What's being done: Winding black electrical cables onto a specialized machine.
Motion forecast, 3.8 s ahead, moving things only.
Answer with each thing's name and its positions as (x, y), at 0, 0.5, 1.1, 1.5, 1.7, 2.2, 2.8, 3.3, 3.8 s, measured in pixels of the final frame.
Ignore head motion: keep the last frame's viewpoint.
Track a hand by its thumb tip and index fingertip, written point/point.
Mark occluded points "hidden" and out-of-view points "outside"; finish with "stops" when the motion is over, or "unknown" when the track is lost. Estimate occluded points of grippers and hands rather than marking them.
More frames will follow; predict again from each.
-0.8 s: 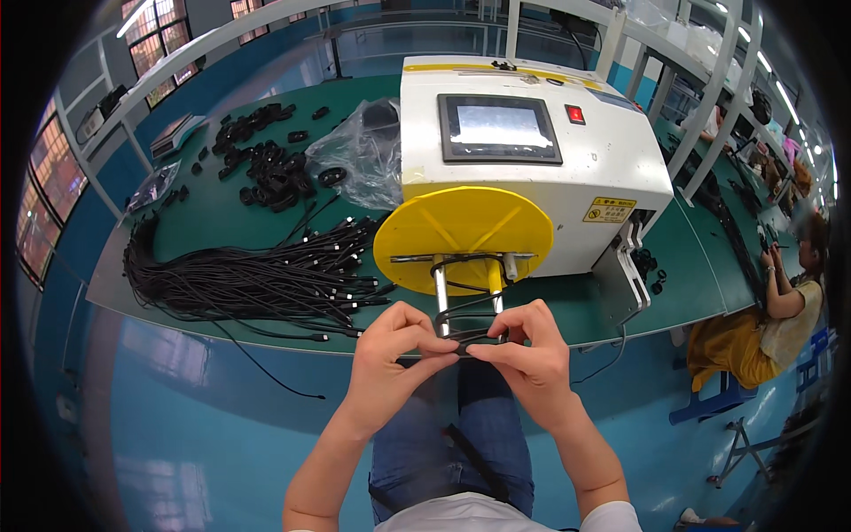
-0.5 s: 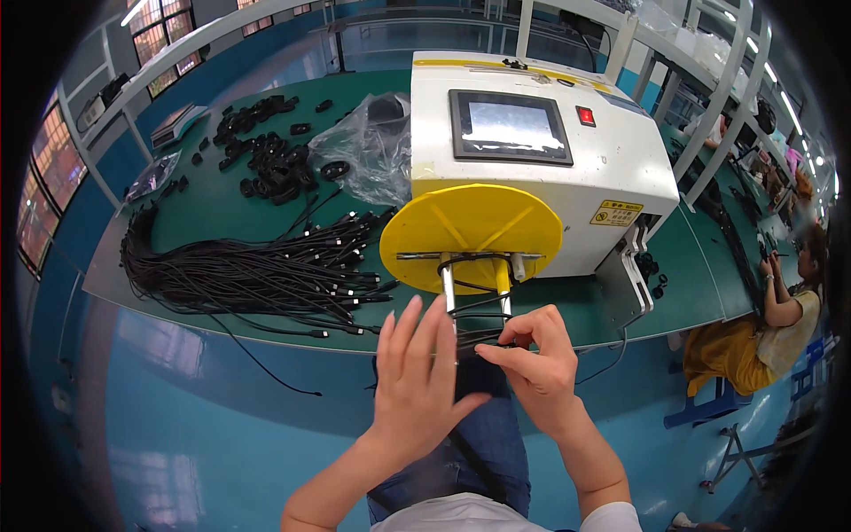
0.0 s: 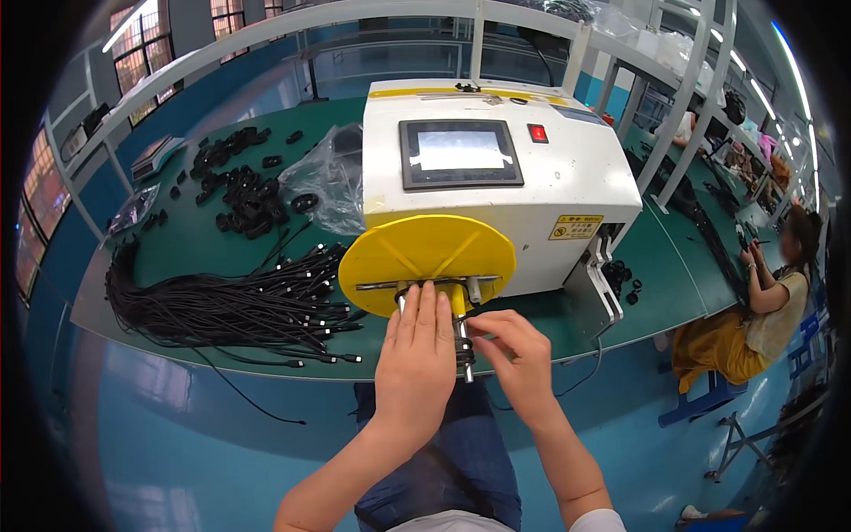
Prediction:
black coiled cable: (459, 346) (454, 351) (450, 350) (443, 344) (443, 343) (448, 352) (435, 434) (432, 431) (440, 435)
left hand: (439, 343)/(444, 297) (438, 354)/(435, 301) (439, 366)/(440, 285) (433, 366)/(434, 293) (432, 370)/(436, 306) (425, 371)/(429, 334) (461, 453)/(456, 441) (456, 445)/(458, 443) (468, 455)/(460, 446)
right hand: (479, 341)/(475, 326) (459, 297)/(449, 279) (484, 312)/(482, 295) (448, 318)/(444, 304) (448, 340)/(444, 319) (458, 368)/(455, 347) (445, 444)/(448, 438) (449, 431)/(445, 425) (452, 453)/(452, 446)

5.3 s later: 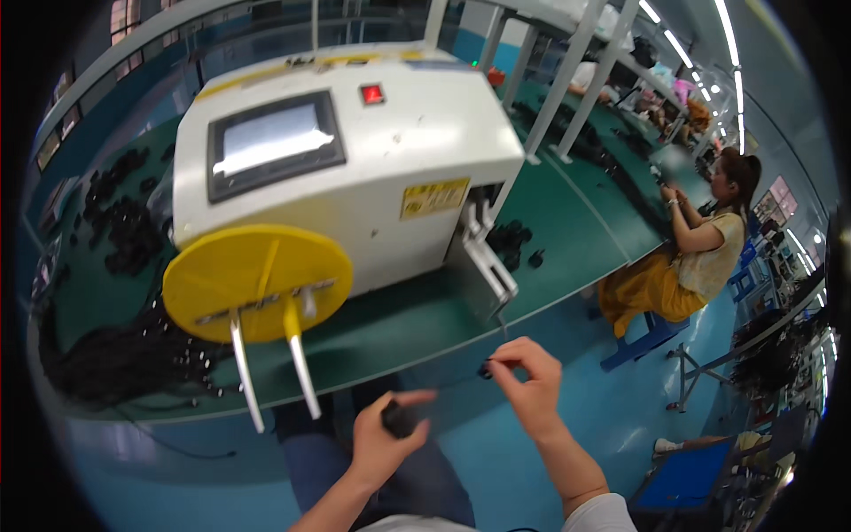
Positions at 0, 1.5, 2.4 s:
black coiled cable: (398, 419) (372, 435) (377, 437)
small black cable strap: (487, 370) hidden (412, 440)
left hand: (424, 426)/(421, 406) (411, 451)/(387, 438) (410, 453)/(393, 440)
right hand: (494, 360)/(498, 357) (526, 329)/(522, 332) (413, 423)/(399, 422)

